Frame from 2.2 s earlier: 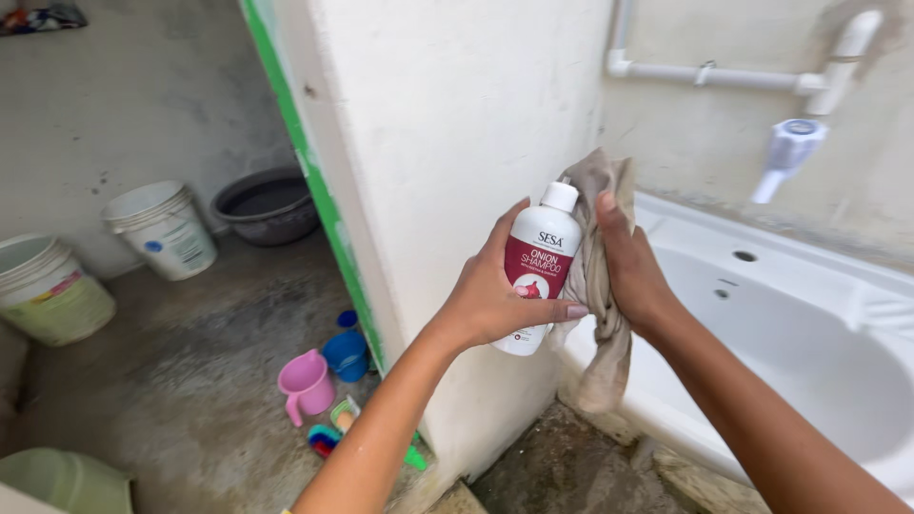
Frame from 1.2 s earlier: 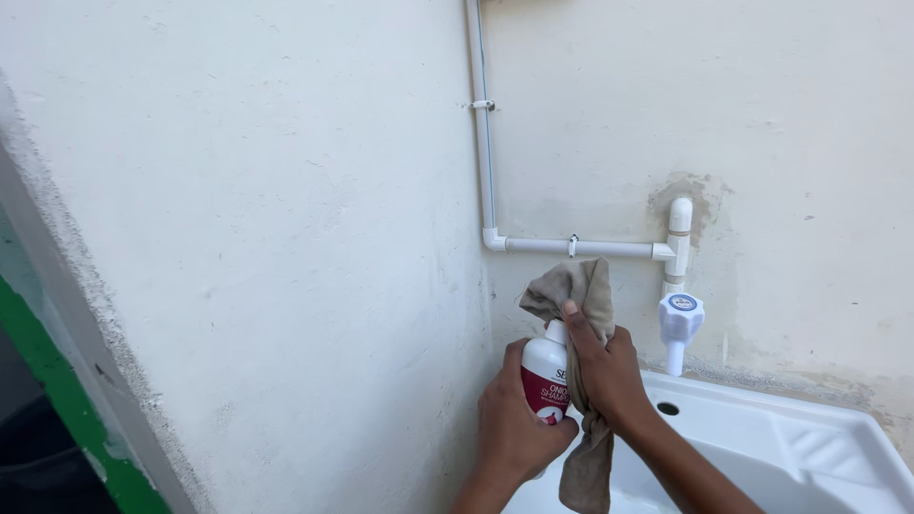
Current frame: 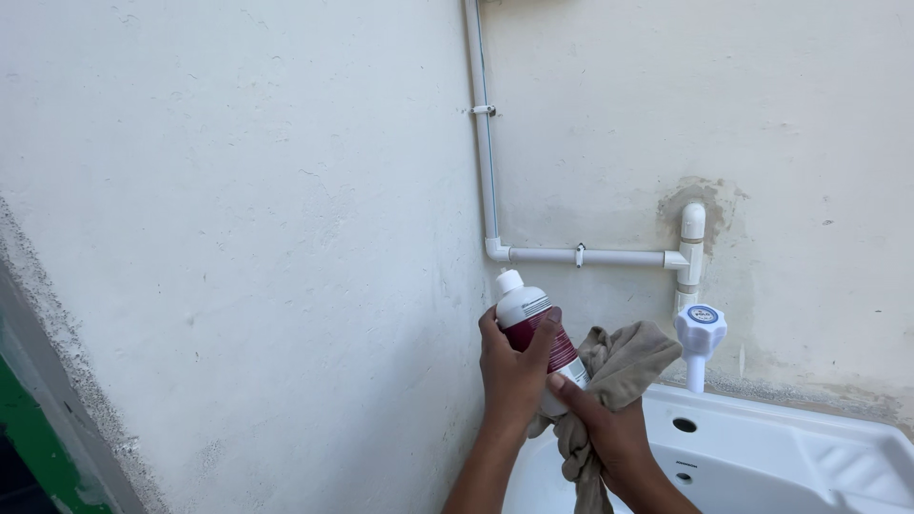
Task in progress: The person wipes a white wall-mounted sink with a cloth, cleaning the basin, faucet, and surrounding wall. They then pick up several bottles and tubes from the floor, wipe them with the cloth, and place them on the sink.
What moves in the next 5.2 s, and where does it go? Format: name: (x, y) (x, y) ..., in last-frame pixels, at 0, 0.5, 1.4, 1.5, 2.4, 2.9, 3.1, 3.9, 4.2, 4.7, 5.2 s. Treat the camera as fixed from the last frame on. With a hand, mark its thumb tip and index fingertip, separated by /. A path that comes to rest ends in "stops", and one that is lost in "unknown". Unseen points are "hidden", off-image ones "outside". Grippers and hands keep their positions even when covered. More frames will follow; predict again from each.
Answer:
white shampoo bottle with maroon label: (540, 340) (522, 354) (561, 362) (555, 353) (534, 378) (504, 374) (545, 348) (518, 341) (515, 323) (568, 286) (500, 314)
grey-beige cloth: (607, 385) (590, 406) (592, 320) (593, 324) (599, 323) (580, 364) (541, 449) (576, 407) (533, 422) (482, 350) (501, 358)
left hand: (555, 318)/(509, 314) (504, 301)/(523, 316) (540, 302)/(505, 310) (535, 299)/(485, 314) (553, 369)/(549, 364) (510, 361)/(521, 357) (554, 334)/(560, 336) (528, 314)/(513, 330) (469, 294)/(449, 302) (405, 327)/(453, 329) (501, 321)/(461, 343)
right hand: (556, 380)/(566, 370) (597, 325)/(557, 364) (550, 345)/(555, 309) (543, 334)/(554, 315) (571, 286)/(577, 319) (591, 310)/(622, 265) (547, 400)/(550, 366) (556, 344)/(537, 334) (540, 352)/(514, 346) (561, 311)/(554, 297) (516, 345)/(521, 353)

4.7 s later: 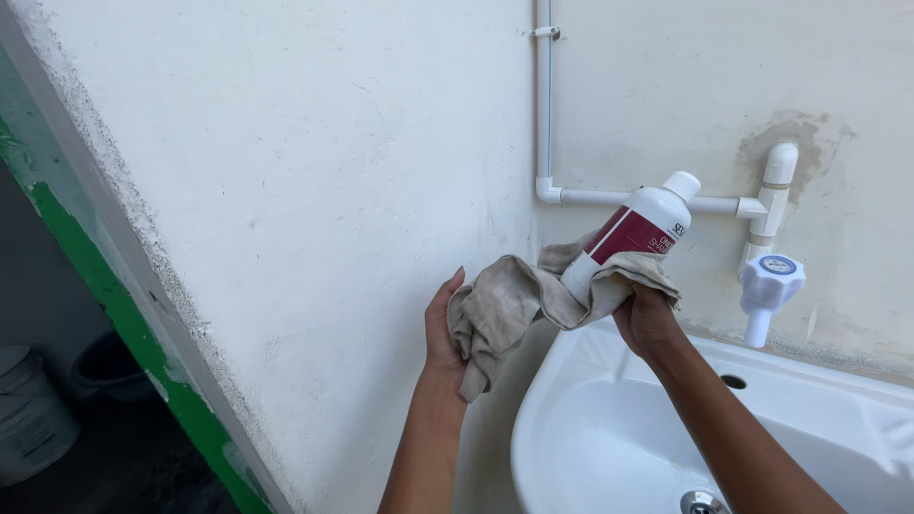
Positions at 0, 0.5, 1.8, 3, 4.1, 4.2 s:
white shampoo bottle with maroon label: (633, 237) (555, 261) (529, 296) (593, 299) (612, 320) (614, 322)
grey-beige cloth: (536, 297) (555, 306) (578, 349) (742, 369) (727, 380) (728, 384)
left hand: (459, 267)/(508, 273) (562, 267)/(515, 288) (566, 293)/(522, 288) (602, 313)/(575, 287) (630, 341)/(598, 311) (627, 347)/(594, 316)
right hand: (622, 263)/(615, 248) (570, 295)/(574, 304) (605, 286)/(595, 281) (693, 282)/(711, 288) (701, 292)/(705, 297) (701, 294)/(708, 298)

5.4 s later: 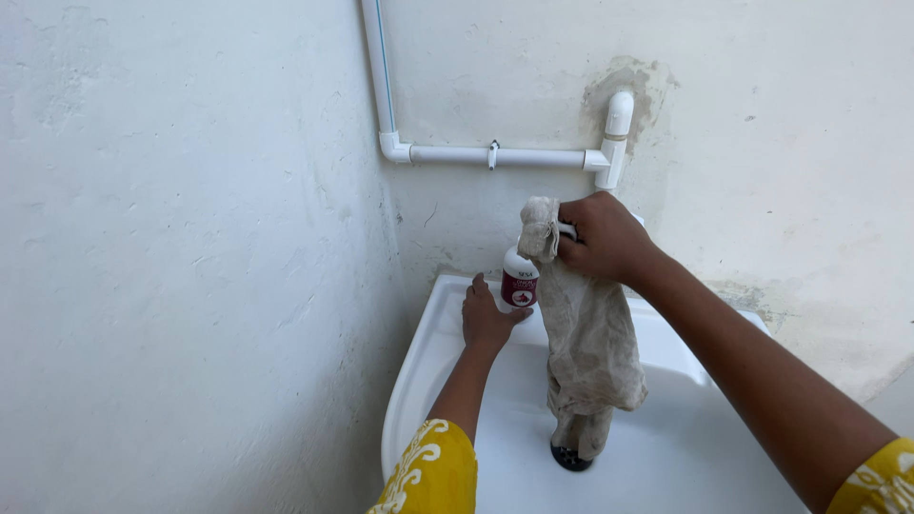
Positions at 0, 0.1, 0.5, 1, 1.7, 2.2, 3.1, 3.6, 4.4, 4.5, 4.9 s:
grey-beige cloth: (586, 331) (576, 323) (372, 369) outside outside outside outside outside outside outside (579, 510)
left hand: (530, 314)/(479, 278) (512, 290)/(463, 275) (322, 367)/(364, 357) outside outside outside outside outside (304, 439)/(290, 375) (300, 385)/(341, 331) (471, 351)/(490, 315)
right hand: (561, 238)/(562, 234) (543, 224)/(537, 219) (306, 253)/(297, 259) outside outside outside outside unknown

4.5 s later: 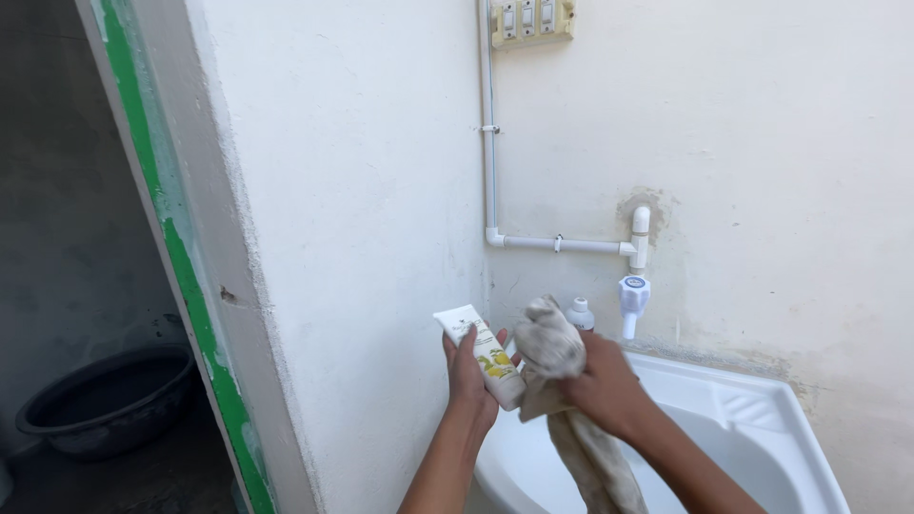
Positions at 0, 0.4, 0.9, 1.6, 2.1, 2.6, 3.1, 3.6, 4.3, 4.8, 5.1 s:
grey-beige cloth: (568, 393) (580, 389) (635, 368) (687, 450) (780, 473) (775, 478) (786, 481) (762, 471) (537, 415) outside outside
white tube with yellow lemon print: (481, 357) (582, 376) (586, 357) (663, 405) (683, 342) (687, 346) (687, 340) (701, 338) stops
left hand: (471, 323)/(481, 315) (537, 308)/(547, 313) (547, 326)/(575, 330) (612, 397)/(616, 406) (674, 353)/(671, 357) (685, 397)/(676, 374) (675, 395)/(671, 374) (667, 398)/(642, 365) (460, 375)/(516, 407) outside outside
right hand: (532, 363)/(525, 332) (546, 293)/(547, 290) (640, 262)/(621, 276) (641, 451)/(650, 436) (738, 419)/(762, 399) (732, 423)/(740, 401) (744, 437)/(747, 416) (722, 426)/(710, 417) (498, 372)/(463, 353) outside/(165, 437) outside

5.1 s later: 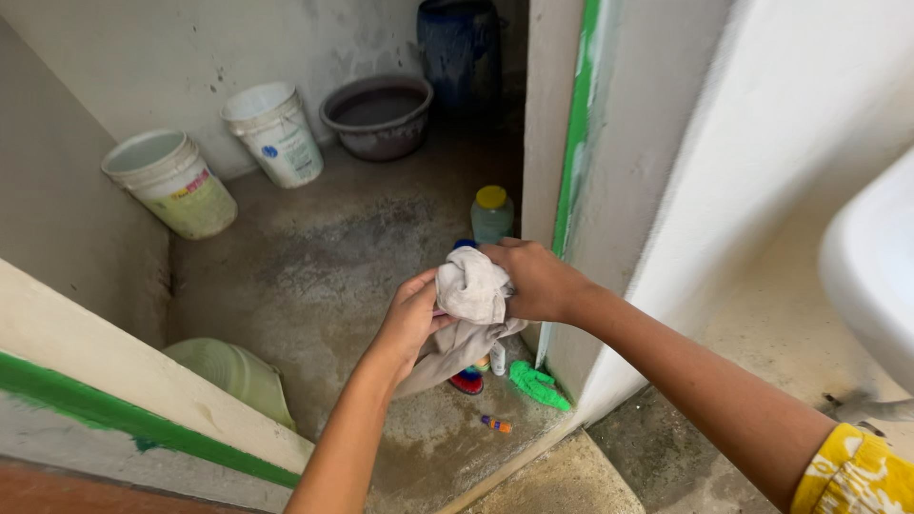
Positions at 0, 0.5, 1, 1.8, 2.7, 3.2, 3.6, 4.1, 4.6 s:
grey-beige cloth: (466, 317) (493, 331) (492, 358) (607, 270) hidden outside hidden hidden hidden
white and orange face wash tube: hidden (482, 348) (475, 357) hidden outside hidden outside hidden hidden
left hand: (441, 277)/(461, 275) (483, 343)/(466, 339) (471, 359)/(463, 340) (571, 206)/(612, 189) outside unknown
right hand: (497, 311)/(475, 262) (503, 340)/(498, 312) (506, 364)/(495, 336) (594, 194)/(617, 153) unknown

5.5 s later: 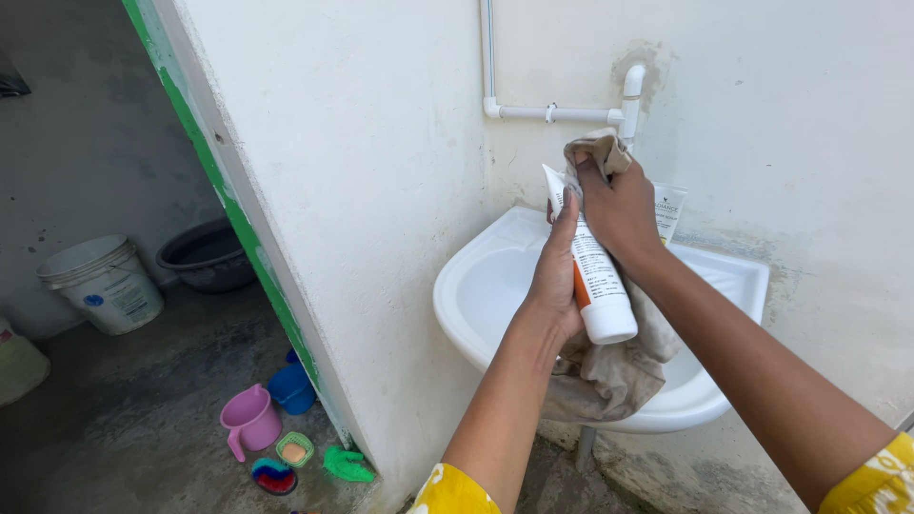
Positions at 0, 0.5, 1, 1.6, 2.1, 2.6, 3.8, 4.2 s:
grey-beige cloth: (617, 336) (557, 340) (516, 327) (551, 301) (519, 297) (416, 229) (526, 296) (557, 270)
white and orange face wash tube: (590, 260) (499, 268) (493, 231) (462, 210) (513, 250) (439, 176) (476, 167) (500, 224)
left hand: (563, 194)/(596, 200) (461, 192)/(485, 197) (461, 171)/(455, 198) (426, 168)/(447, 172) (493, 141)/(528, 136) (430, 171)/(461, 166) (488, 141)/(504, 182) (473, 140)/(518, 154)
right hand: (579, 156)/(579, 180) (517, 262)/(513, 262) (494, 237)/(503, 247) (541, 172)/(531, 200) (511, 137)/(513, 154) (424, 248)/(430, 186) (482, 245)/(507, 214) (573, 146)/(566, 160)

